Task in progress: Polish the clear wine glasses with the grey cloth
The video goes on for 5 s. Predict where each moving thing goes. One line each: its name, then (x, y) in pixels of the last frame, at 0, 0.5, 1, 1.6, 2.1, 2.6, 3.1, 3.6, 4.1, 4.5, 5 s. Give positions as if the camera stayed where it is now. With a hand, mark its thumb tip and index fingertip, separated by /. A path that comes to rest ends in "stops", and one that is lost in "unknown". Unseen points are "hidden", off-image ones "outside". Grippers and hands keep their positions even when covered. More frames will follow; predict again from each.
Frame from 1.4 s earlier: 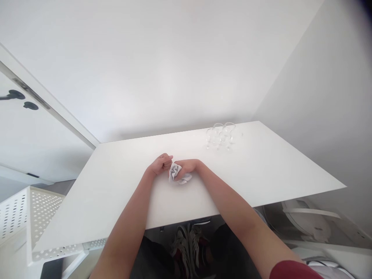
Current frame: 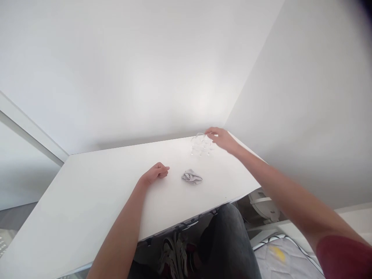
bunch of clear wine glasses: (202, 145) (202, 145) (202, 145) (202, 145) (202, 145) (201, 145) (201, 146) (202, 146) (199, 146) (191, 147) (164, 150)
left hand: (170, 168)/(157, 171) (171, 175)/(158, 174) (171, 176)/(158, 174) (171, 175)/(159, 174) (172, 175)/(160, 173) (173, 174)/(160, 173) (174, 174)/(162, 173) (176, 174)/(163, 173) (176, 174)/(163, 173) (178, 175)/(165, 174) (177, 186)/(165, 180)
right hand: (207, 136)/(204, 137) (203, 138)/(202, 133) (199, 134)/(202, 133) (198, 133)/(200, 134) (204, 143)/(198, 139) (207, 142)/(199, 142) (208, 149)/(198, 145) (205, 151)/(199, 148) (201, 153)/(196, 149) (195, 153)/(189, 150) (169, 157)/(163, 155)

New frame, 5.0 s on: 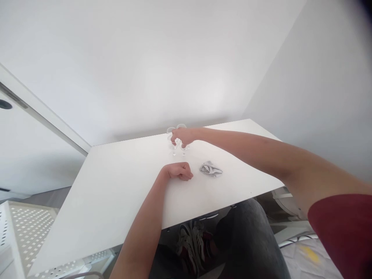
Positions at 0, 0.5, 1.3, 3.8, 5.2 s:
grey cloth: (210, 169) (210, 169) (210, 169) (168, 149) (183, 145)
bunch of clear wine glasses: (177, 140) (144, 150) (132, 156) stops
left hand: (194, 178)/(180, 171) (196, 181)/(182, 173) (195, 177)/(181, 171) (176, 140)/(180, 146) (177, 144)/(172, 146)
right hand: (183, 147)/(176, 145) (153, 156)/(145, 158) (142, 148)/(125, 152) (169, 143)/(168, 143) (190, 138)/(187, 141)

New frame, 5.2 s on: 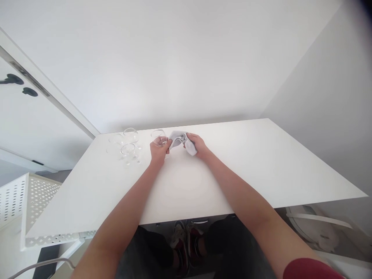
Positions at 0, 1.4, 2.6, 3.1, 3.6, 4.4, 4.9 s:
grey cloth: (183, 142) (183, 143) (182, 143) (185, 141) (187, 139) (189, 134) (187, 138)
clear wine glass: (159, 140) (176, 144) (174, 142) (177, 141) (180, 140) (183, 137) (177, 134)
right hand: (186, 134)/(184, 138) (179, 146)/(179, 129) (181, 148)/(178, 133) (181, 145)/(180, 133) (182, 141)/(181, 134) (192, 132)/(193, 125) (192, 138)/(187, 128)

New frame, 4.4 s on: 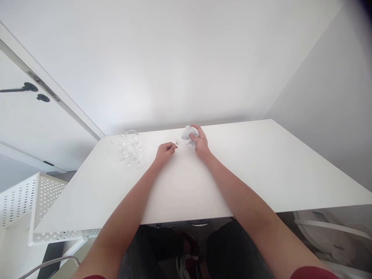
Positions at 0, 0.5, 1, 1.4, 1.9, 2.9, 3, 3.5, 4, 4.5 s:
grey cloth: (188, 136) (186, 139) (185, 139) (184, 140) (186, 139) (183, 138) (178, 142) (183, 144) (178, 155) (175, 156)
clear wine glass: (183, 139) (177, 136) (181, 137) (179, 138) (179, 137) (178, 137) (181, 136) (186, 131) (171, 143) (171, 143)
left hand: (176, 146)/(177, 150) (173, 142)/(174, 148) (176, 145)/(175, 152) (179, 149)/(175, 154) (180, 151)/(177, 156) (177, 145)/(178, 152) (177, 146)/(178, 150) (178, 150)/(177, 145) (164, 138)/(173, 135) (164, 137)/(173, 136)
right hand: (191, 133)/(193, 127) (191, 140)/(187, 130) (188, 139)/(186, 132) (184, 143)/(183, 133) (186, 140)/(187, 136) (189, 133)/(176, 138) (181, 140)/(175, 139) (183, 133)/(181, 138) (170, 149)/(171, 155) (167, 151)/(171, 154)

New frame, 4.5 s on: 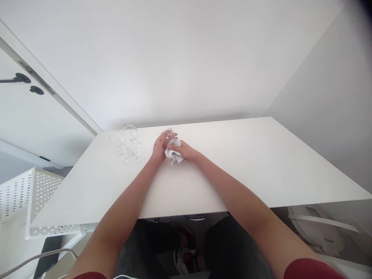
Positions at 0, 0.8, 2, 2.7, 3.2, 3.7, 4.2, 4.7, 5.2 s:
grey cloth: (174, 152) (191, 134) (183, 137) (184, 138) (183, 139) (184, 139) (179, 135) stops
left hand: (162, 132)/(171, 131) (168, 138)/(166, 129) (171, 140)/(165, 130) (164, 135)/(164, 130) (163, 135)/(165, 130) (164, 133)/(166, 129) (167, 134)/(174, 132) stops
right hand: (165, 146)/(169, 150) (193, 125)/(191, 130) (181, 134)/(180, 132) (178, 132)/(182, 135) (179, 133)/(181, 136) (187, 128)/(186, 134) (173, 139)/(171, 124) (181, 128)/(175, 130) (181, 129)/(176, 132)

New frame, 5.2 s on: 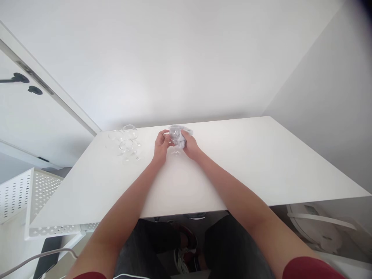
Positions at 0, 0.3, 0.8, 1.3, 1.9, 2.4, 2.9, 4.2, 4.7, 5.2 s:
grey cloth: (181, 136) (181, 136) (181, 136) (181, 137) (177, 144) (179, 147) (217, 139) (173, 147) stops
clear wine glass: (176, 137) (175, 136) (174, 136) (173, 136) (174, 134) (181, 133) (231, 123) stops
left hand: (169, 135)/(170, 132) (171, 136)/(169, 133) (170, 135)/(169, 132) (172, 137)/(170, 131) (173, 137)/(168, 131) (174, 138)/(176, 136) (169, 137)/(171, 141) (169, 138)/(165, 148) unknown
right hand: (181, 129)/(176, 132) (181, 128)/(177, 131) (178, 131)/(176, 132) (176, 135)/(173, 130) (175, 146)/(176, 145) (181, 151)/(180, 146) (217, 139)/(219, 136) (173, 148)/(174, 149) stops

